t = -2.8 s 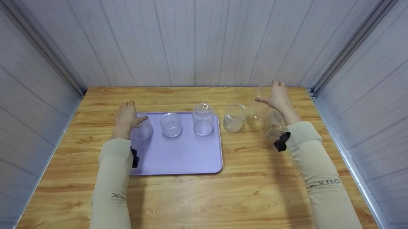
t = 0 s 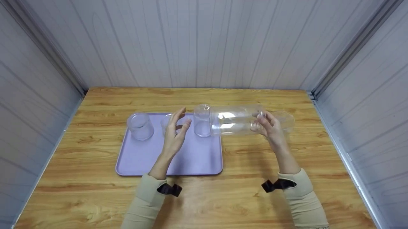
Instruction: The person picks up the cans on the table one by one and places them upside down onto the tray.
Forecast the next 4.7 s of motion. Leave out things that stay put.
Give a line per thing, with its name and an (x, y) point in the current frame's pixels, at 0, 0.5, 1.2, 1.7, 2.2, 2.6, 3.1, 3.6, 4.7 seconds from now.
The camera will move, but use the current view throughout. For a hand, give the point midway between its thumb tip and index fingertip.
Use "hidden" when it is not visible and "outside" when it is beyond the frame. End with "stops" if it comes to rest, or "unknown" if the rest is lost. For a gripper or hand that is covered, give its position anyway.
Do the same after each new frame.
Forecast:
tall clear round plastic can: (238, 120) (230, 130) (221, 137) (220, 139) (212, 137) (201, 136) (188, 137) (175, 138) (155, 142)
left hand: (185, 113) (197, 123) (200, 131) (200, 133) (195, 130) (188, 130) (180, 130) (171, 129) (153, 130)
right hand: (255, 113) (248, 121) (239, 127) (238, 127) (238, 126) (240, 127) (244, 125) (251, 120) (271, 117)

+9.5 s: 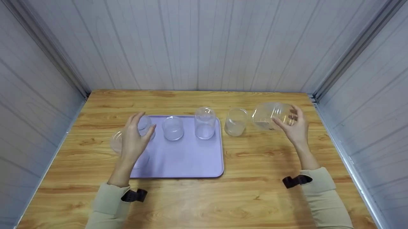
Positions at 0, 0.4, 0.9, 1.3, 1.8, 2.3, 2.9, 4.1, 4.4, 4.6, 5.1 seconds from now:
square clear plastic can with label: (273, 116) (267, 119) (255, 122) (248, 127) (240, 135) (230, 141) (222, 144) (215, 148) (211, 148) (208, 148) (200, 151)
left hand: (148, 118) (156, 120) (167, 123) (175, 127) (187, 131) (198, 135) (206, 138) (205, 141) (203, 141) (201, 141) (197, 144)
right hand: (281, 110) (276, 113) (270, 117) (263, 122) (253, 129) (242, 133) (236, 137) (230, 141) (231, 141) (232, 140) (234, 135)

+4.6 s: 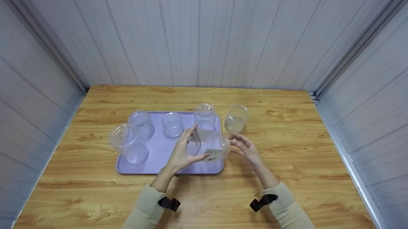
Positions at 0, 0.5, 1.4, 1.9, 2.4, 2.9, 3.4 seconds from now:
square clear plastic can with label: (208, 145) (200, 147) (187, 153) (182, 153) (174, 151) (169, 149) (170, 148)
left hand: (201, 138) (197, 140) (189, 145) (185, 145) (179, 145) (175, 143) (175, 142)
right hand: (232, 137) (233, 132) (238, 119) (237, 114) (235, 113) stops

